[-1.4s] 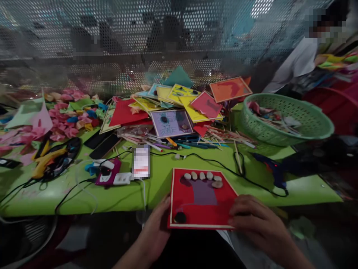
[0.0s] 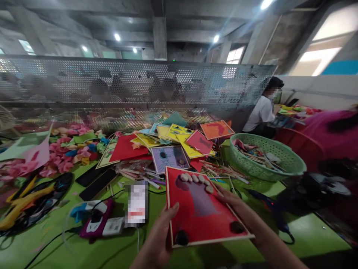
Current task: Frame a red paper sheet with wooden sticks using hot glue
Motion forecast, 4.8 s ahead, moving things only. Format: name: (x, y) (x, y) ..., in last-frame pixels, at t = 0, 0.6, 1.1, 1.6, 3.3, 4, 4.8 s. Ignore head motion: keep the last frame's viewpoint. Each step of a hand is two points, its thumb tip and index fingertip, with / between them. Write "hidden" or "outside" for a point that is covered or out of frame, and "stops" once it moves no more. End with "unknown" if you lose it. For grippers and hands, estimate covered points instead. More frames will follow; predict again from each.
red framed pebble picture: (202, 207) (198, 125) (196, 134) (196, 134) hidden hidden hidden
purple framed picture: (170, 158) (170, 158) (170, 158) (170, 158) (191, 135) stops
red paper sheet: (128, 148) (128, 148) (128, 148) (128, 148) (128, 148) (127, 148) (222, 229)
left hand: (181, 203)/(183, 201) (179, 198)/(189, 192) (184, 202)/(194, 200) (186, 204)/(196, 204) (186, 212)/(203, 212) (192, 212)/(202, 211) unknown
right hand: (215, 192)/(206, 182) (214, 119)/(209, 118) (198, 155)/(195, 143) (183, 164)/(181, 145) (177, 144)/(175, 136) (136, 154)/(137, 155) (250, 206)/(238, 197)

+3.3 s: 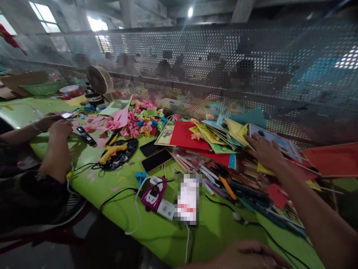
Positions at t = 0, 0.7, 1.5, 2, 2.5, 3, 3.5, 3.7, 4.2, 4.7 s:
red paper sheet: (186, 136) (186, 132) outside outside outside stops
left hand: (278, 264)/outside (278, 263)/(289, 268) unknown
right hand: (245, 148)/(243, 136) (195, 143)/(194, 143) unknown

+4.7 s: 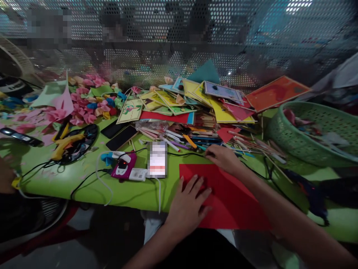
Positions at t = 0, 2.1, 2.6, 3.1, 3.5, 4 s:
left hand: (211, 208)/(211, 189) (200, 174)/(199, 162) (207, 179)/(206, 169) (209, 183)/(208, 175) (208, 183)/(208, 170) (207, 181)/(208, 170)

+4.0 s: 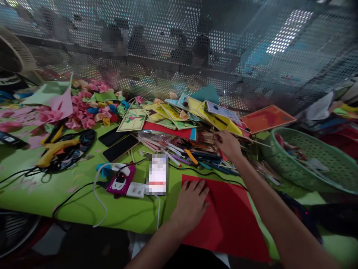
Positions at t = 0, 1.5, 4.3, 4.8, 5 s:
left hand: (209, 201)/(210, 188) (205, 189)/(207, 173) unknown
right hand: (217, 140)/(213, 136) (267, 175)/(260, 178) (289, 195)/(278, 195) (286, 195)/(275, 193) (285, 195)/(275, 194)

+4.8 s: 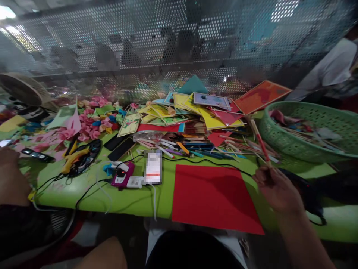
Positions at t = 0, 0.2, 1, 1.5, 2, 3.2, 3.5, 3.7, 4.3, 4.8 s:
wooden stick: (261, 145) (261, 144) (209, 170) (220, 183) (227, 187) (208, 136) (218, 141) (215, 164) (202, 170) (201, 169)
red stick wrapper: (262, 147) (263, 147) (205, 170) (215, 186) (204, 198) hidden hidden hidden hidden hidden
right hand: (271, 169)/(264, 170) (270, 169)/(264, 170) (226, 173)/(222, 173) (239, 172)/(234, 176) (232, 187)/(226, 180) (213, 137)/(215, 138) (226, 143)/(226, 143) (230, 162)/(232, 162) (223, 172)/(222, 172) (222, 171)/(220, 172)

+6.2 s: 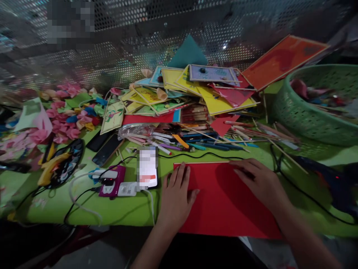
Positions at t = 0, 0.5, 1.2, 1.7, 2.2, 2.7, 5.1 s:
right hand: (237, 169)/(229, 165) (237, 171)/(228, 165) (236, 169)/(227, 164) (238, 168)/(227, 163) (240, 166)/(229, 162) (237, 152)/(230, 150) (273, 213)/(269, 210)

